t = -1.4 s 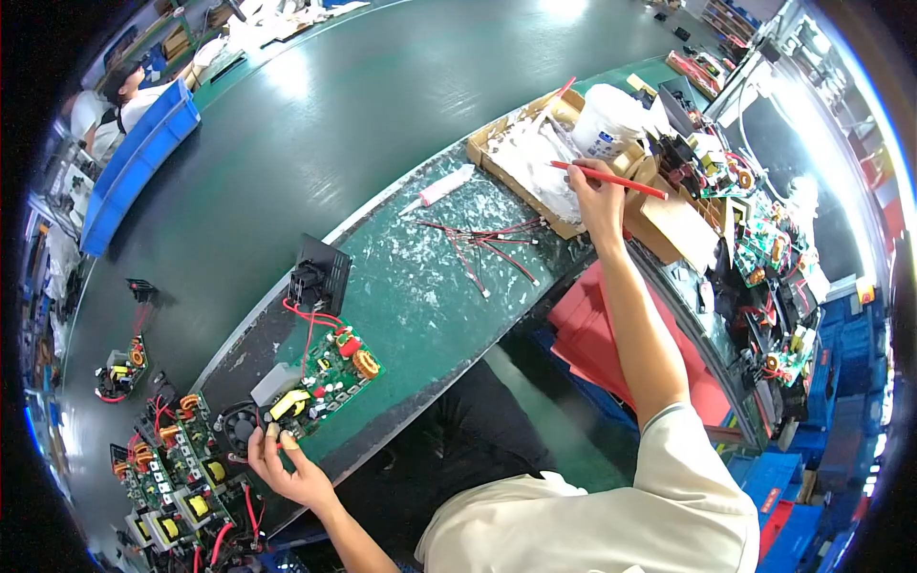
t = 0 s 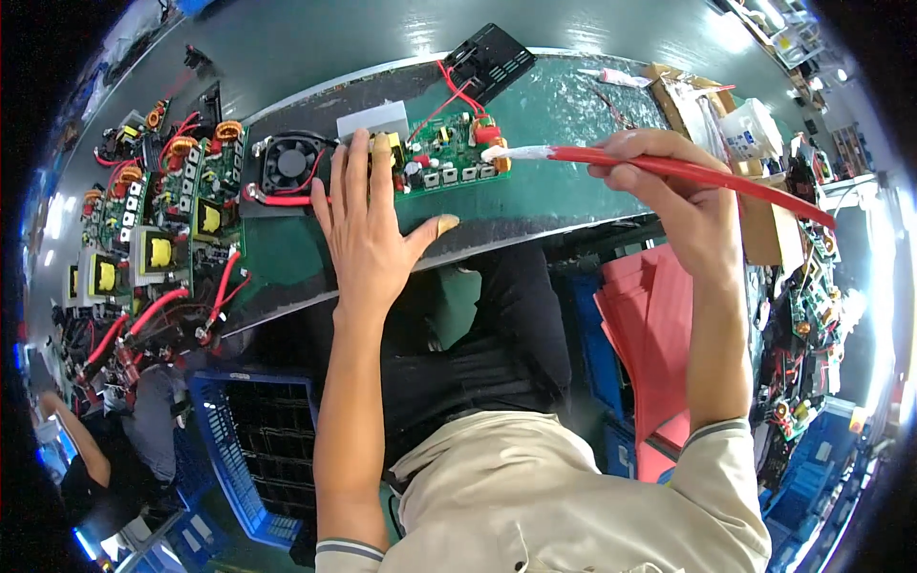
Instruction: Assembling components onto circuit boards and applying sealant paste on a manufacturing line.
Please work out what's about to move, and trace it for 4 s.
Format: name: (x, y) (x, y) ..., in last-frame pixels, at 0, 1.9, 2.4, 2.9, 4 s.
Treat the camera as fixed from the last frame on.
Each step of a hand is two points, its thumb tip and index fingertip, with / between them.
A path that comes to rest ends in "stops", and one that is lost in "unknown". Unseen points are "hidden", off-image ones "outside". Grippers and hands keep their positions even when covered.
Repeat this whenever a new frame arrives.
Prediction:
red-handled brush: (673, 166) (603, 179) (564, 170) (774, 178) hidden
green circuit board with fan and end panels: (418, 158) (378, 196) (362, 204) (431, 150) (227, 30)
left hand: (444, 218)/(389, 139) (450, 216)/(393, 137) (449, 219)/(393, 141) (374, 201)/(379, 92) (279, 23)/outside
right hand: (618, 177)/(613, 150) (543, 176)/(535, 161) (483, 179)/(473, 164) (727, 135)/(731, 120) (393, 165)/(369, 131)

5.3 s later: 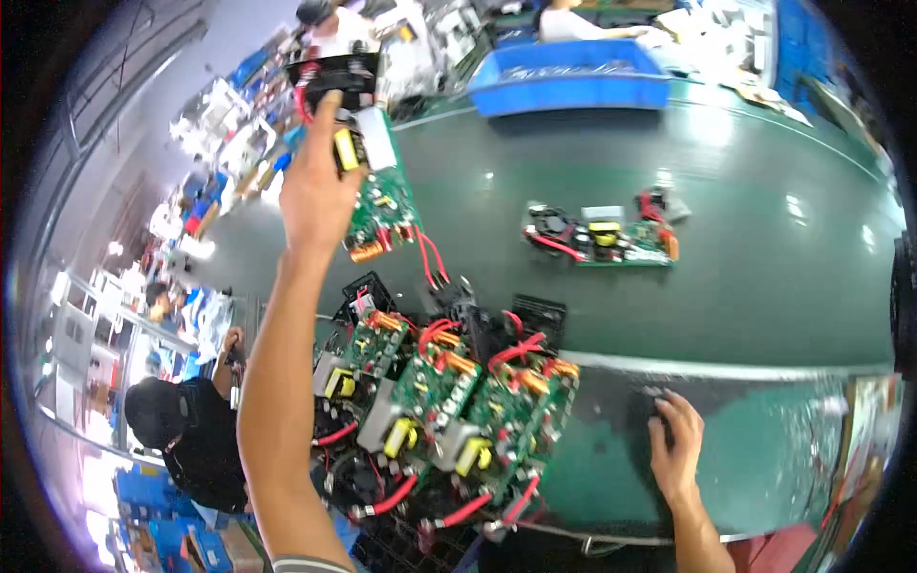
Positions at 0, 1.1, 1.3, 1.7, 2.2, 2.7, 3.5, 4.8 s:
green circuit board with fan and end panels: (368, 169) (689, 469) stops
left hand: (361, 167)/(332, 97) (687, 440)/(710, 373) (691, 451)/(700, 381) (669, 386)/(654, 345) (670, 455)/(697, 439) (690, 423)/(690, 418) (660, 429)/(670, 408) (693, 418)/(688, 420)
right hand: (658, 426)/(664, 406) outside outside (757, 424)/(759, 403) (712, 412)/(711, 414) (710, 421)/(714, 416) (717, 408)/(713, 400) (703, 419)/(711, 406)

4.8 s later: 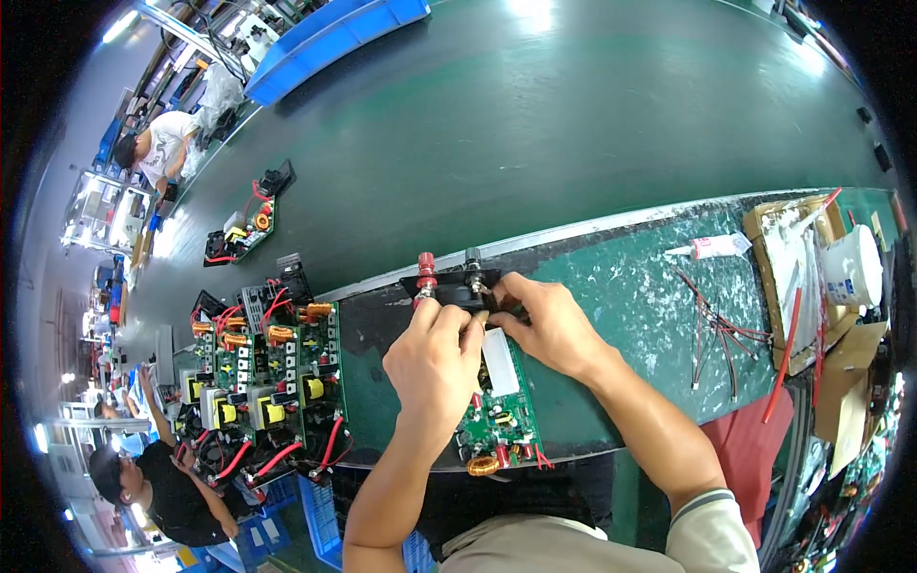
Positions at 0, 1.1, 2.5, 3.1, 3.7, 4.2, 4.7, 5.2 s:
left hand: (471, 323)/(460, 326) (434, 377)/(441, 352) (441, 333)/(434, 294) (438, 323)/(436, 283) (433, 325)/(438, 285) (436, 329)/(435, 291) (433, 342)/(429, 306) (432, 341)/(426, 307)
right hand: (500, 318)/(505, 301) (509, 313)/(504, 314) (506, 303)/(514, 303) (504, 301)/(502, 295) (512, 301)/(502, 299) (505, 305)/(496, 300) (491, 303)/(491, 300) (493, 309)/(498, 305)

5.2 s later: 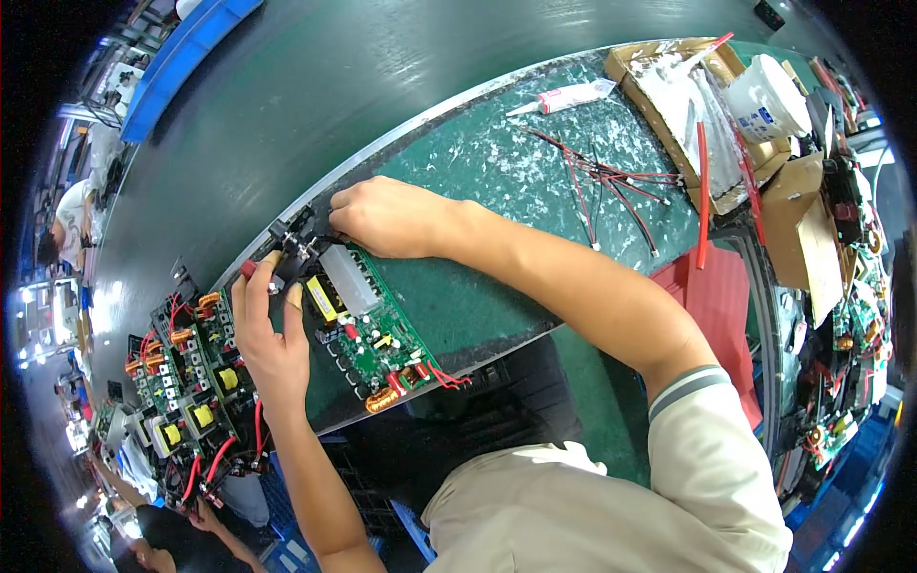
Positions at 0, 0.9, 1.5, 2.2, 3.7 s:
green circuit board with fan and end panels: (348, 311) (340, 348) (340, 348) (344, 310) (307, 327)
white and pink sealant tube: (569, 97) (569, 97) (325, 219) (425, 226) (387, 264)
left hand: (291, 286)/(272, 254) (276, 275)/(216, 235) (309, 217)/(262, 180) (323, 282)/(272, 219) (283, 400)/(332, 319)
right hand: (348, 236)/(353, 231) (556, 97)/(523, 54) (366, 255)/(329, 170) (437, 208)/(418, 210) (415, 274)/(392, 226)

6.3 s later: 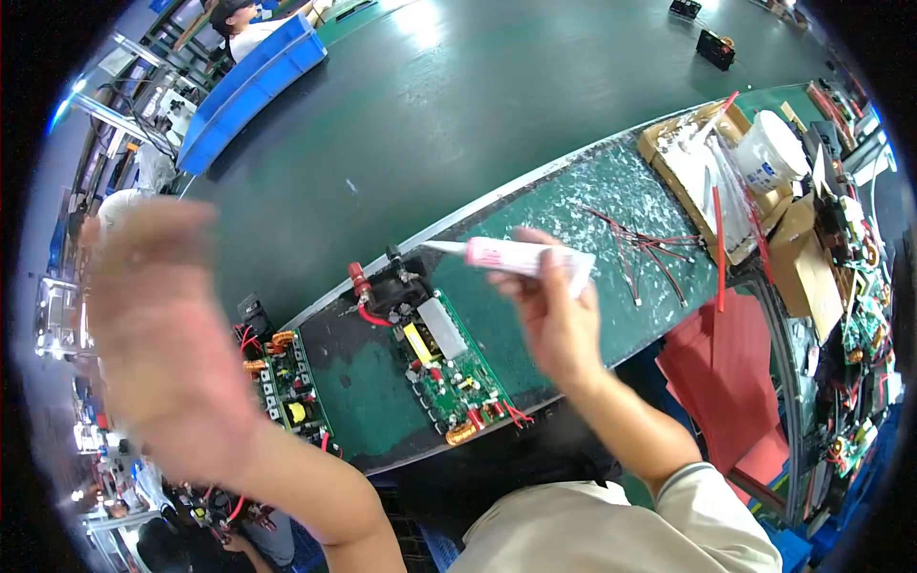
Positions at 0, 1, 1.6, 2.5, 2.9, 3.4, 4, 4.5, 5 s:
green circuit board with fan and end panels: (440, 354) (446, 349) (445, 351) (445, 358) (446, 377) (444, 375) (430, 378) stops
white and pink sealant tube: (519, 258) (500, 300) (502, 302) (617, 173) (589, 183) stops
thin red and black wire: hidden hidden hidden hidden hidden hidden (593, 299) (522, 374) (523, 378)
left hand: (133, 303)/(131, 235) (416, 310)/(391, 275) (416, 313)/(390, 277) (360, 330)/(332, 320) (355, 424)/(307, 426) (508, 425)/(500, 407) (512, 425)/(503, 398) (471, 413)/(461, 389) (464, 414)/(449, 392)
right hand: (551, 254)/(514, 239) (512, 297)/(501, 287) (514, 299)/(501, 289) (628, 168)/(641, 156) (562, 428)/(570, 368) (584, 263)/(588, 222) (596, 303)/(592, 290) (494, 396)/(491, 387) (493, 401)/(487, 390)

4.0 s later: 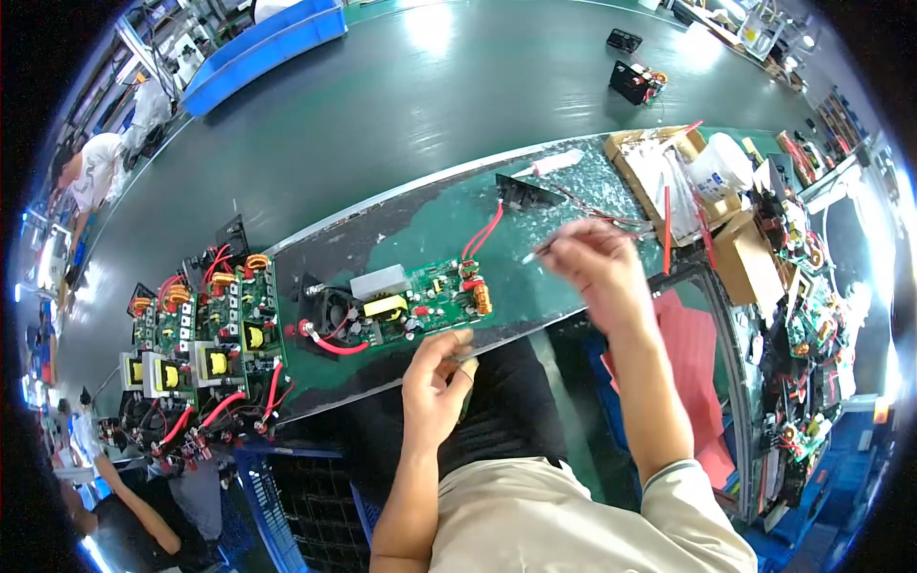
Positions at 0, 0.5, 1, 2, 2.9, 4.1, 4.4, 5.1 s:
green circuit board with fan and end panels: (401, 304) (401, 304) (401, 304) (410, 301) (412, 300) (428, 302) stops
thin red and black wire: (562, 241) (490, 304) (491, 307) (446, 274) (430, 270) (450, 258) (471, 260) (437, 242)
left hand: (472, 366)/(466, 335) (434, 343)/(426, 320) (427, 342)/(414, 320) (446, 358)/(426, 305) (441, 347)/(423, 297) (440, 271)/(442, 259) (456, 269)/(464, 254) (438, 253)/(437, 239)
right hand: (564, 244)/(561, 233) (461, 323)/(459, 313) (459, 329)/(454, 318) (436, 290)/(434, 282) (431, 289)/(431, 280) (464, 258)/(466, 261) (487, 258)/(486, 259) (521, 184)/(533, 177)

